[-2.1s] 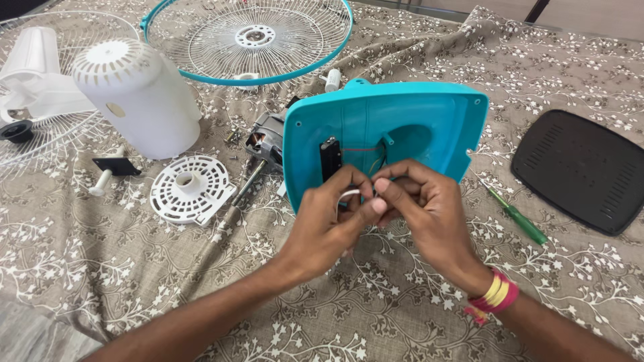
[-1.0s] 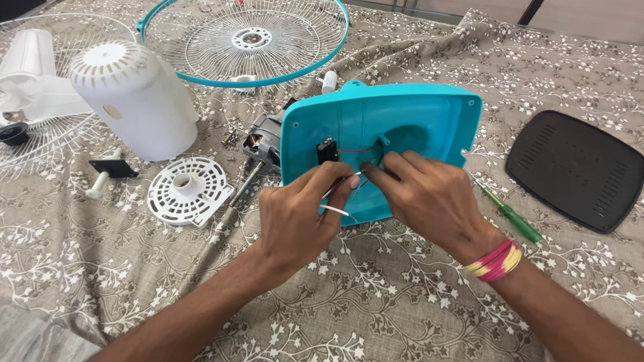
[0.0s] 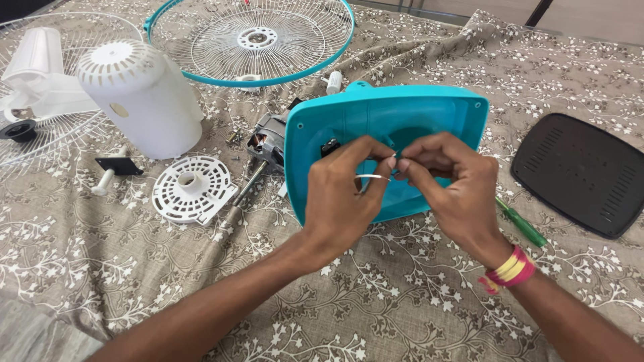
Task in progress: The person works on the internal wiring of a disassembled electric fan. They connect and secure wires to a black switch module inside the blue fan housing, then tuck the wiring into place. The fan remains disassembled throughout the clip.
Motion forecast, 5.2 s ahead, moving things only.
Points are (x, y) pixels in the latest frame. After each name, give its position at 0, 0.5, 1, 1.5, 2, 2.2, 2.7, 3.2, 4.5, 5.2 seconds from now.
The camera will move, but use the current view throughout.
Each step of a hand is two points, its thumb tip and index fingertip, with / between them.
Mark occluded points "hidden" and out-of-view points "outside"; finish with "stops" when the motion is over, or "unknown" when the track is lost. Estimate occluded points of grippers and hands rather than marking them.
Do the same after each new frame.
white capacitor with white leads: (370, 177) (377, 183) (376, 180) (374, 182) (381, 191) (390, 201) (382, 194) (382, 190) (374, 179) (384, 193)
left hand: (392, 160)/(389, 156) (397, 172)/(402, 155) (395, 169)/(403, 157) (398, 171)/(400, 159) (395, 173)/(396, 166) (373, 179)/(395, 165) (386, 177)/(397, 165) (396, 177)/(400, 165) (383, 178)/(394, 171) (383, 181)/(384, 176)
right hand: (404, 161)/(405, 155) (412, 165)/(413, 158) (419, 161)/(422, 143) (407, 169)/(415, 162) (413, 167)/(415, 168) (416, 167)/(409, 181) (416, 168)/(411, 181) (416, 166)/(413, 178) (413, 186)/(398, 173) (405, 174)/(408, 170)

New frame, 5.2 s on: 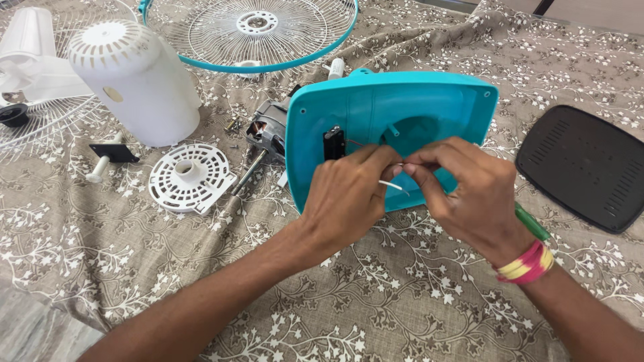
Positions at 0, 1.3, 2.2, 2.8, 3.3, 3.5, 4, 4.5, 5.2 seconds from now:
white capacitor with white leads: (389, 185) (381, 193) (383, 204) (378, 190) (379, 190) (381, 189) (384, 200) (377, 186) (384, 202)
bunch of thin fan wires: (399, 164) (386, 147) (391, 154) (392, 163) (391, 162) (391, 159) (392, 154) (391, 161) (390, 153)
left hand: (388, 172)/(390, 168) (364, 187)/(385, 172) (368, 180)/(391, 167) (374, 172)/(385, 166) (369, 181)/(388, 165) (370, 180)/(388, 168) (375, 172)/(384, 161) (370, 169)/(387, 160) (372, 174)/(387, 164)
right hand: (411, 165)/(415, 161) (421, 160)/(420, 154) (408, 168)/(405, 184) (403, 172)/(410, 161) (407, 181)/(398, 174) (414, 179)/(401, 164) (406, 163)/(402, 184) (406, 167)/(410, 156) (411, 168)/(399, 177)

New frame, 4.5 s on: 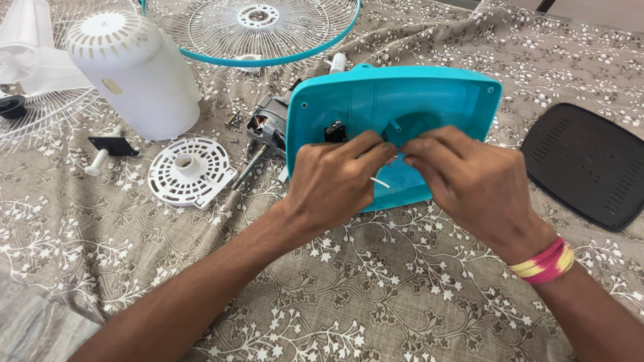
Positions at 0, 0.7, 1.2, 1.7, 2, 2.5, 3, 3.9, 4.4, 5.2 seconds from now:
white capacitor with white leads: (379, 182) (386, 197) (375, 177) (380, 197) (380, 192) (380, 182) (379, 181) (381, 189) (380, 175) (381, 179)
right hand: (409, 163)/(413, 152) (413, 164)/(401, 173) (414, 151)/(421, 148) (410, 165)/(405, 165) (407, 160)/(401, 171) (399, 162)/(412, 152) (408, 163)/(410, 156) (405, 160)/(403, 156) (406, 156)/(406, 149) (402, 152)/(404, 147)

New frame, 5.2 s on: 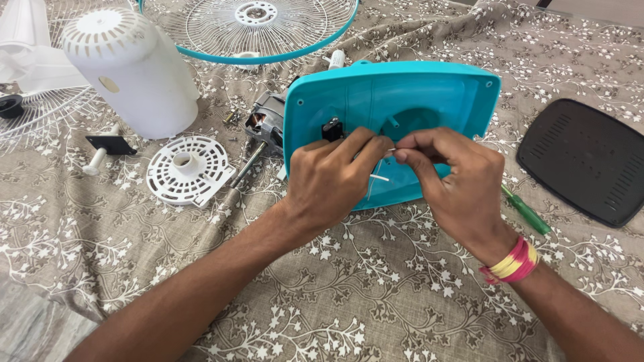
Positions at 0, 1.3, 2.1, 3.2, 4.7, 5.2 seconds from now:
white capacitor with white leads: (379, 177) (379, 180) (377, 177) (380, 181) (355, 217) (351, 224)
left hand: (370, 152)/(382, 143) (380, 157)/(381, 149) (381, 154)/(382, 151) (391, 162)/(397, 138) (354, 152)/(374, 186) (340, 143)/(350, 166)
right hand: (400, 150)/(403, 145) (394, 155)/(400, 149) (396, 153)/(402, 143) (403, 151)/(401, 153) (397, 193)/(396, 181) (379, 199)/(376, 192)

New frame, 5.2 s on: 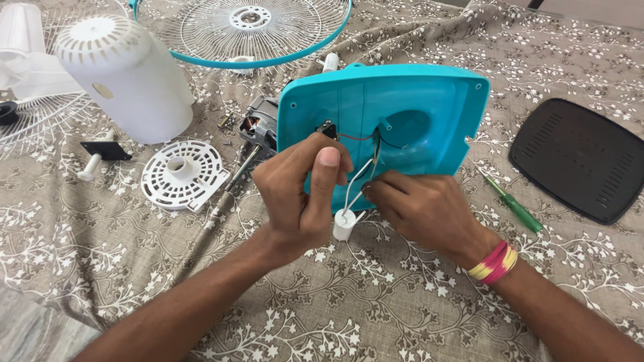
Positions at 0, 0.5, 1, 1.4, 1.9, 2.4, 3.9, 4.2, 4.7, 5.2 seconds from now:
white capacitor with white leads: (343, 225) (343, 225) (358, 185) (350, 186) (336, 177) (335, 173) (338, 226) stops
bunch of thin fan wires: (374, 161) (384, 160) (389, 158) (389, 158) (383, 165) (384, 164) (378, 163) (376, 157) (375, 163) (376, 164)
left hand: (328, 146)/(340, 169) (354, 179)/(357, 186) (368, 222)/(368, 223) (377, 230)/(383, 222) (374, 210)/(383, 196) (382, 192)/(376, 193) (303, 159)/(321, 161) (312, 158)/(326, 162) (322, 169)/(333, 174) (341, 196)/(342, 190)
right hand: (372, 200)/(369, 193) (393, 187)/(395, 183) (408, 185)/(409, 182) (421, 177)/(422, 174) (402, 197)/(408, 192) (409, 199)/(414, 194) (384, 208)/(380, 187) (362, 225)/(355, 188) (372, 224)/(377, 214) (401, 204)/(400, 184)

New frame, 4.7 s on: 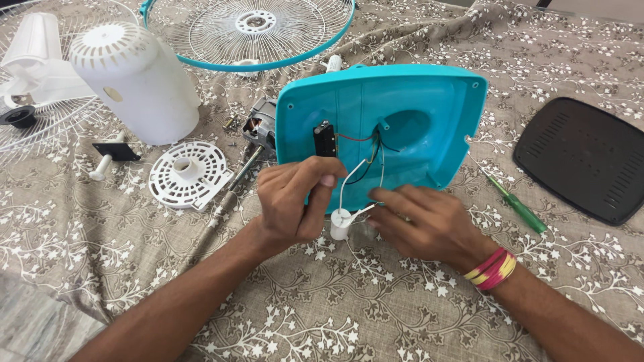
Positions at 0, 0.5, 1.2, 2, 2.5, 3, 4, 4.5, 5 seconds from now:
white capacitor with white leads: (340, 224) (340, 224) (345, 226) (345, 180) (344, 175) (341, 178) (345, 174) (344, 215) (347, 177)
left hand: (326, 168)/(337, 173) (344, 194)/(345, 189) (369, 219)/(359, 210) (367, 204)/(378, 194) (377, 198)/(373, 196) (379, 205)/(375, 201) (370, 197)/(369, 196) (368, 194)/(370, 188) (382, 202)/(375, 195)
right hand: (376, 223)/(381, 213) (404, 203)/(403, 183) (381, 217)/(372, 195) (386, 212)/(391, 206) (402, 196)/(405, 196) (414, 197)/(414, 189) (380, 207)/(383, 199) (387, 207)/(396, 203) (387, 211)/(394, 207)

